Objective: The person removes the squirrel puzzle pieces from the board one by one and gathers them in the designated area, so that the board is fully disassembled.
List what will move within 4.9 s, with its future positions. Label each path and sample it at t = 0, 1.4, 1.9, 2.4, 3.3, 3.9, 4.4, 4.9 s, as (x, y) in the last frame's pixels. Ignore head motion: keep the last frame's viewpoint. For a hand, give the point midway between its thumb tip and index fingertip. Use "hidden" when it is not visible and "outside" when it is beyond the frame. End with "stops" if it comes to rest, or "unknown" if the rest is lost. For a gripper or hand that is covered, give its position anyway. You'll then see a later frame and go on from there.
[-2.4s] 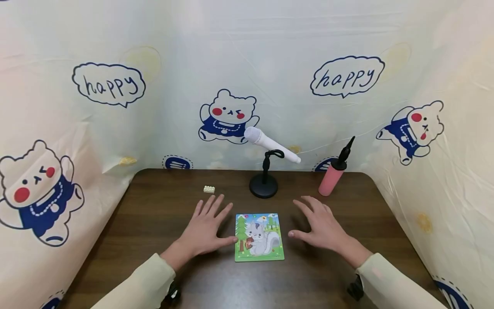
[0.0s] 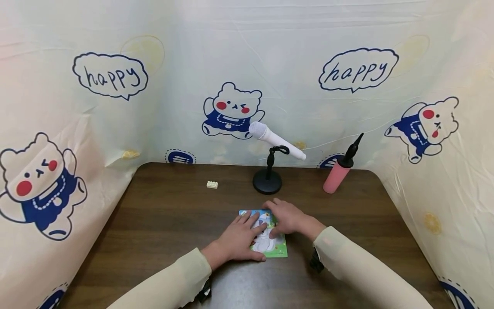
green and blue flower corner puzzle piece: (273, 218) (273, 218) (274, 218) (275, 218) (313, 217) (340, 220) stops
right hand: (257, 222) (258, 221) (262, 222) (265, 218) (305, 209) (333, 213) (333, 215) (329, 210)

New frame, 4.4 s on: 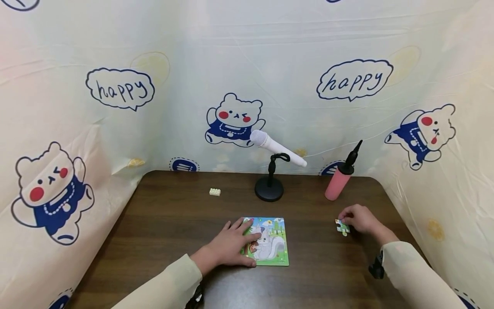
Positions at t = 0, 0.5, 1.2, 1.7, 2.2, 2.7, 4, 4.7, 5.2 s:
blue sky edge puzzle piece: (262, 223) (262, 223) (262, 223) (262, 223) (262, 223) (261, 223) (318, 225) stops
right hand: (335, 222) (331, 217) (269, 219) (260, 226) (259, 225) (260, 223) (316, 222) (316, 223) (282, 217)

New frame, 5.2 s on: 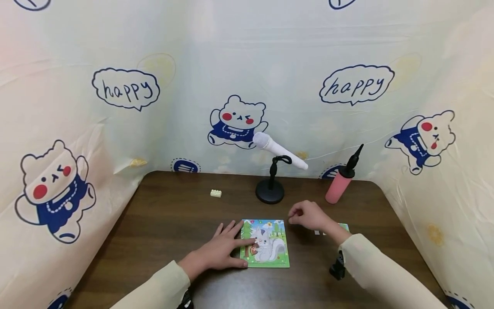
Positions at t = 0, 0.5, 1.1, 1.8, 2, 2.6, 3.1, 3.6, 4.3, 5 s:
green treetop corner puzzle piece: (248, 227) (248, 227) (249, 226) (249, 226) (248, 226) (278, 220) (299, 224) stops
right hand: (283, 219) (248, 227) (245, 227) (246, 225) (245, 224) (273, 215) (294, 220) (294, 223) (286, 224) (267, 243)

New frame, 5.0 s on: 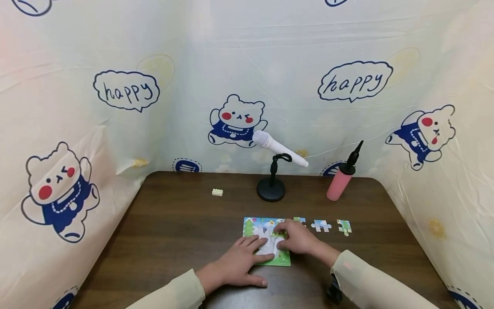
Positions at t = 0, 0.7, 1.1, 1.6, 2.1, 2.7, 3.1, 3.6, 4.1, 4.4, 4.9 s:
squirrel tail edge puzzle piece: (279, 240) (278, 239) (276, 239) (277, 241) (302, 238) (342, 244) (348, 248) stops
left hand: (265, 270) (265, 270) (265, 270) (265, 271) (265, 266) (242, 241) (242, 241) unknown
right hand: (268, 240) (268, 241) (269, 238) (269, 235) (296, 230) (336, 240) (342, 244) (343, 245) (328, 237) (292, 230) (259, 236)

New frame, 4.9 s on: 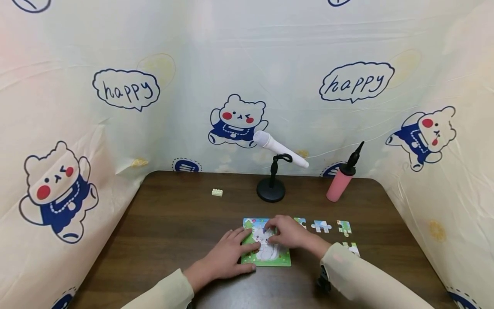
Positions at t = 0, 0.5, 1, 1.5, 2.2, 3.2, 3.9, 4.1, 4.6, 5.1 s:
white squirrel face puzzle piece: (265, 240) (263, 240) (263, 239) (264, 239) (297, 239) (329, 249) stops
right hand: (259, 236) (258, 237) (258, 238) (257, 235) (290, 229) (320, 242) (319, 242) (316, 236) (276, 229) (250, 239)

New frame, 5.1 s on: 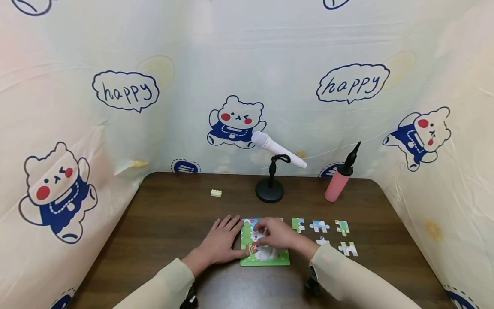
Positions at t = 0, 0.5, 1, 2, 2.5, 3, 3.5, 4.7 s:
green tree edge puzzle piece: (248, 240) (248, 240) (248, 239) (249, 236) (288, 236) (299, 244) (300, 244) (297, 242)
right hand: (248, 238) (245, 240) (244, 240) (249, 235) (285, 233) (296, 240) (297, 242) (282, 244)

